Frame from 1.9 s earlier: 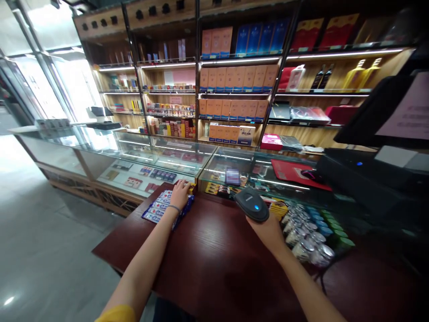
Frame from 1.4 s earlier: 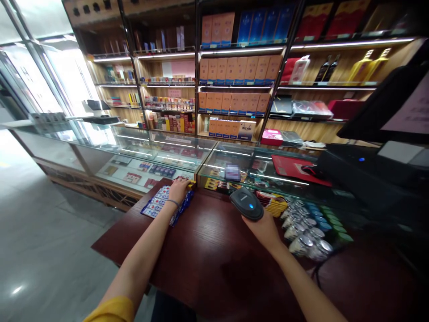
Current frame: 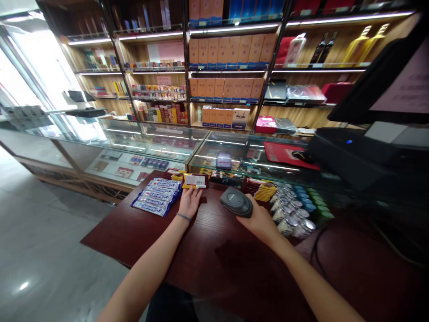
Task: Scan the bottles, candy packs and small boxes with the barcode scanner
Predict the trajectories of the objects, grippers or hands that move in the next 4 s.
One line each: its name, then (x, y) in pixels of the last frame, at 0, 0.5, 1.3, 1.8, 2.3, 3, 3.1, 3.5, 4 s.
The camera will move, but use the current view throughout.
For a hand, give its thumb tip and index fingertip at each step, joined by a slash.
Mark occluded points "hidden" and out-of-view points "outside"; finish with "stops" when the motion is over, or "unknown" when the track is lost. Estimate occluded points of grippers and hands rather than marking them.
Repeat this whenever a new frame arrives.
black handheld barcode scanner: (237, 202) (305, 177) (370, 177) (336, 175) (258, 192) (227, 211) (227, 211) (231, 208) (257, 204)
yellow and red snack pack: (194, 182) (224, 174) (266, 194) (261, 196) stops
blue and white candy stick pack: (147, 209) (147, 209) (147, 209) (147, 209) (147, 209) (147, 209) (151, 211) (168, 221) (202, 190)
left hand: (193, 185)/(191, 181) (221, 176)/(219, 173) (272, 193)/(276, 188) (257, 194)/(260, 182) (181, 200)/(184, 188) (149, 217)/(158, 207) (150, 217)/(159, 210) (166, 223)/(176, 220) (198, 183)/(199, 183)
right hand: (237, 214)/(238, 202) (292, 188)/(293, 181) (346, 186)/(355, 197) (317, 186)/(328, 203) (251, 202)/(254, 209) (224, 223)/(222, 213) (225, 224)/(221, 212) (229, 222)/(228, 213) (250, 214)/(251, 205)

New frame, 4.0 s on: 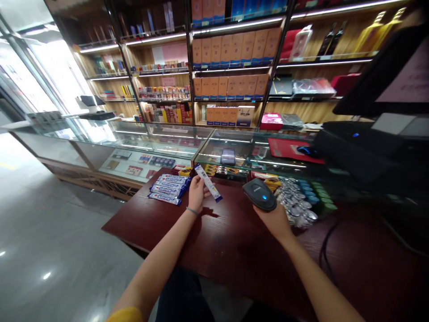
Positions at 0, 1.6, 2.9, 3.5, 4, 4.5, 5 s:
black handheld barcode scanner: (260, 195) (294, 185) hidden (230, 208) (234, 206) (248, 200) (250, 198)
blue and white candy stick pack: (208, 182) (250, 198) (250, 193) stops
blue and white candy stick pack: (164, 199) (164, 199) (164, 199) (164, 199) (177, 197) (215, 185) (216, 186)
left hand: (205, 177)/(205, 177) (242, 200)/(245, 200) (211, 194)/(214, 190) (162, 201)/(167, 196) (174, 196)/(178, 196) (213, 185)/(216, 187) (214, 186)/(216, 187)
right hand: (254, 204)/(255, 196) (286, 191)/(287, 188) unknown

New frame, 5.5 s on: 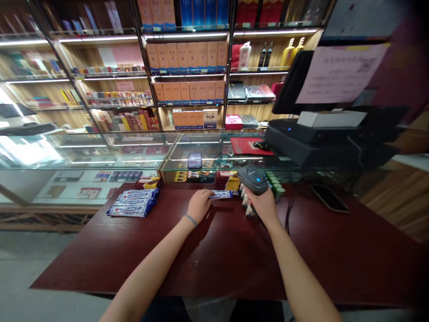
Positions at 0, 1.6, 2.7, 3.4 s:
black handheld barcode scanner: hidden (223, 192) (203, 212) (213, 202)
blue and white candy stick pack: (219, 194) (207, 201) stops
blue and white candy stick pack: (127, 213) (127, 213) (128, 206) (183, 194)
left hand: (212, 199)/(215, 196) (165, 203)/(168, 197) (134, 208)/(137, 198) (188, 192)/(188, 188)

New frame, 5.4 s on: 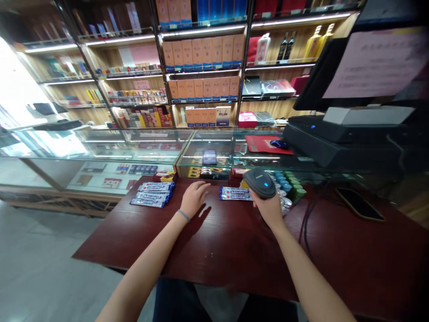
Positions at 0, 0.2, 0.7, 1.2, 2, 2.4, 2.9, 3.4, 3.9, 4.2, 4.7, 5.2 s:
black handheld barcode scanner: hidden (243, 189) (214, 211) (218, 209) (220, 208) (234, 193) (269, 181) (277, 181) (264, 183) (241, 191) (213, 209) (219, 206)
blue and white candy stick pack: (147, 203) (147, 203) (147, 203) (145, 205) (187, 191) (190, 189) (235, 197) (244, 200) (237, 203) stops
left hand: (206, 192)/(210, 185) (179, 195)/(183, 188) (148, 202)/(153, 194) (153, 200)/(157, 193) (191, 195)/(191, 193) (191, 193)/(192, 188) (226, 201)/(234, 196) (234, 204)/(241, 201) (222, 199)/(225, 192) (184, 198)/(188, 192) (145, 208)/(150, 201) (151, 198)/(155, 195)

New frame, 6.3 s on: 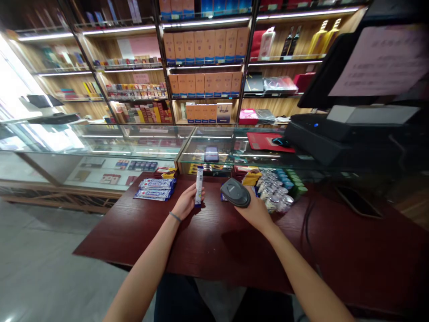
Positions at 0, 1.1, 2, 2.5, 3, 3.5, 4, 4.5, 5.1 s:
black handheld barcode scanner: (235, 193) (300, 212) (238, 203) (223, 202) (228, 204) (224, 207) (229, 203) (273, 205) (292, 213)
blue and white candy stick pack: (199, 186) (247, 203) (245, 204) stops
blue and white candy stick pack: (150, 197) (150, 197) (150, 197) (150, 197) (170, 185) (190, 192) (193, 190) (241, 205) (254, 209)
left hand: (199, 189)/(201, 184) (237, 203)/(244, 199) (172, 193)/(175, 185) (152, 197)/(157, 194) (168, 187)/(172, 186) (191, 189)/(194, 191) (194, 192)/(196, 186) (225, 205)/(231, 201) (237, 209)/(243, 208)
right hand: (234, 203)/(237, 191) (290, 221)/(296, 213) (238, 212)/(238, 196) (224, 210)/(223, 195) (227, 211)/(226, 199) (225, 217)/(225, 204) (230, 214)/(232, 202) (269, 216)/(275, 199) (287, 223)/(293, 214)

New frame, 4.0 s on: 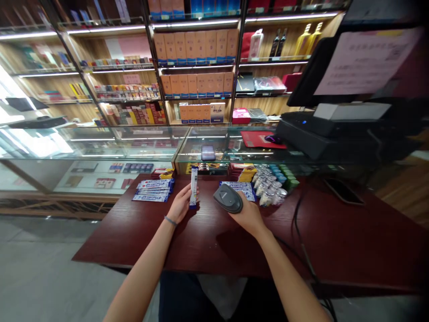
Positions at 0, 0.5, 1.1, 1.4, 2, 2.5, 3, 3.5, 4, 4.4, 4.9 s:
black handheld barcode scanner: (229, 199) (270, 198) (287, 204) (284, 204) (242, 195) (221, 195) (230, 194) (224, 198) (223, 199) (247, 196) (278, 204)
blue and white candy stick pack: (194, 187) (240, 199) (252, 202) (242, 204) stops
blue and white candy stick pack: (149, 198) (149, 198) (149, 198) (149, 198) (149, 198) (149, 198) (171, 178) (191, 187) (190, 188) (205, 182) (243, 206)
left hand: (193, 190)/(195, 184) (224, 201)/(230, 197) (236, 204)/(242, 203) (237, 203)/(242, 199) (173, 190)/(177, 183) (150, 193)/(158, 183) (172, 184)/(172, 180) (194, 190)/(193, 186) (191, 188)/(192, 185) (204, 193)/(203, 184) (234, 209)/(239, 203)
right hand: (229, 209)/(231, 197) (266, 208)/(271, 192) (283, 213)/(288, 205) (281, 214)/(286, 205) (240, 202)/(244, 193) (220, 202)/(223, 191) (227, 201)/(230, 191) (225, 207)/(227, 193) (225, 208)/(226, 195) (246, 206)/(250, 196) (276, 216)/(280, 204)

